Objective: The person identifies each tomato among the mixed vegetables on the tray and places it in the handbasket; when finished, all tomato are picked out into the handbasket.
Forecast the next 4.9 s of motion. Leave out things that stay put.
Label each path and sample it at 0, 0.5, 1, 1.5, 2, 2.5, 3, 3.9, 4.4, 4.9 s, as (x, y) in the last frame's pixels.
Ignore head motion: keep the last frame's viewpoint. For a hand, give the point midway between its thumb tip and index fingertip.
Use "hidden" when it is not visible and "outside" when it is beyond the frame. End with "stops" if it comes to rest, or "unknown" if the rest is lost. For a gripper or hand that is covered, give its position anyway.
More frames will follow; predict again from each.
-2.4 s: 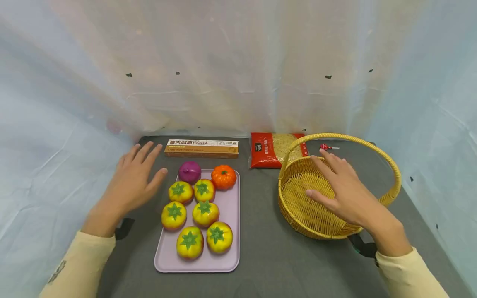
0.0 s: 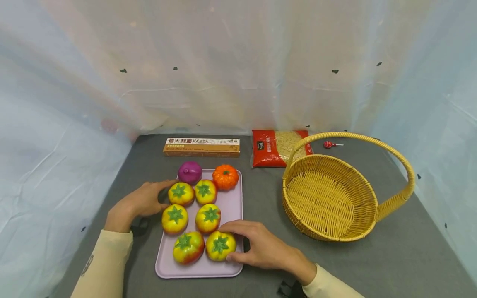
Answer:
yellow-red tomato: (221, 246) (233, 244) (302, 229) (307, 203) (298, 192) stops
yellow-red tomato: (208, 218) (208, 218) (208, 218) (208, 218) (208, 218) (208, 218) (208, 218) (203, 223) (206, 224) (266, 222)
right hand: (218, 248) (233, 245) (305, 227) (311, 203) (300, 191) (303, 193) (252, 214) (205, 222) (206, 223) (269, 219)

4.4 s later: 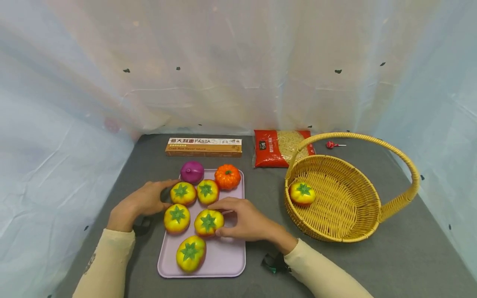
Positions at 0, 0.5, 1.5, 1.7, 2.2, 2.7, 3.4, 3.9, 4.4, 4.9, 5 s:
yellow-red tomato: (209, 223) (269, 222) (307, 206) (313, 211) stops
yellow-red tomato: (191, 253) (191, 253) (191, 253) (191, 253) (191, 253) (191, 253) (192, 257) (190, 257) (232, 241) (323, 227) (334, 226)
right hand: (208, 223) (271, 219) (309, 203) (311, 202) (300, 207) (235, 229) (189, 253) (191, 254) (232, 237) (328, 222) (339, 222)

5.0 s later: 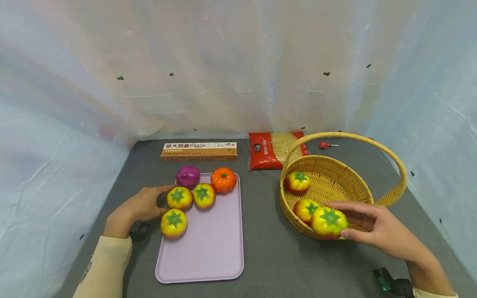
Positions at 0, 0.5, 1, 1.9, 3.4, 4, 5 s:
yellow-red tomato: (329, 223) (321, 217) (310, 214) stops
yellow-red tomato: (204, 196) (204, 196) (204, 196) (204, 196) (204, 212) (203, 213) (228, 223)
right hand: (333, 219) (322, 214) (309, 210) (248, 202) (197, 215) (200, 215) (225, 222)

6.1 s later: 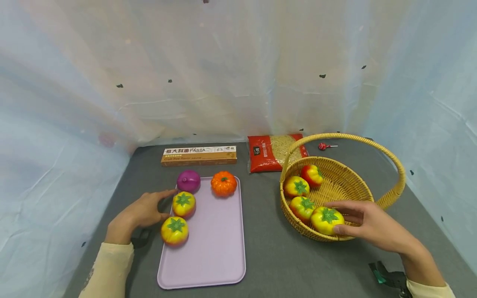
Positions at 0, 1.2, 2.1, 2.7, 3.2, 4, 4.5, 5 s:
yellow-red tomato: (327, 221) (313, 219) stops
yellow-red tomato: (174, 231) (174, 231) (174, 231) (172, 231) (171, 235) (257, 226) (343, 221) (345, 220)
right hand: (326, 216) (286, 210) (185, 233) (177, 235) (167, 235) (256, 225) (345, 219) (343, 219)

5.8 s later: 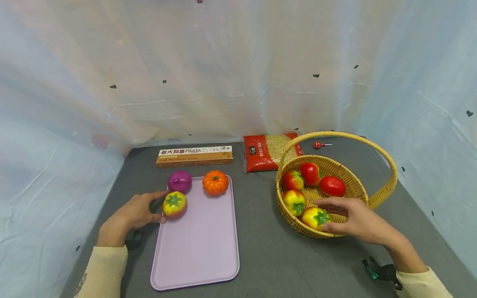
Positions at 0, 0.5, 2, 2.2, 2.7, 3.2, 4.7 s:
yellow-red tomato: (174, 205) (174, 205) (172, 206) (173, 208) (199, 213) (196, 213) (315, 195)
right hand: (315, 216) (306, 207) (165, 206) (166, 209) (195, 212) (191, 215) (316, 190)

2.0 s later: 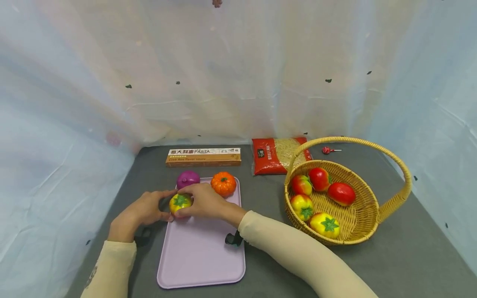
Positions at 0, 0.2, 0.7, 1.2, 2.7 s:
yellow-red tomato: (180, 205) (181, 207) (207, 213) (204, 213) (323, 200)
right hand: (173, 205) (175, 208) (203, 212) (199, 214) (325, 196)

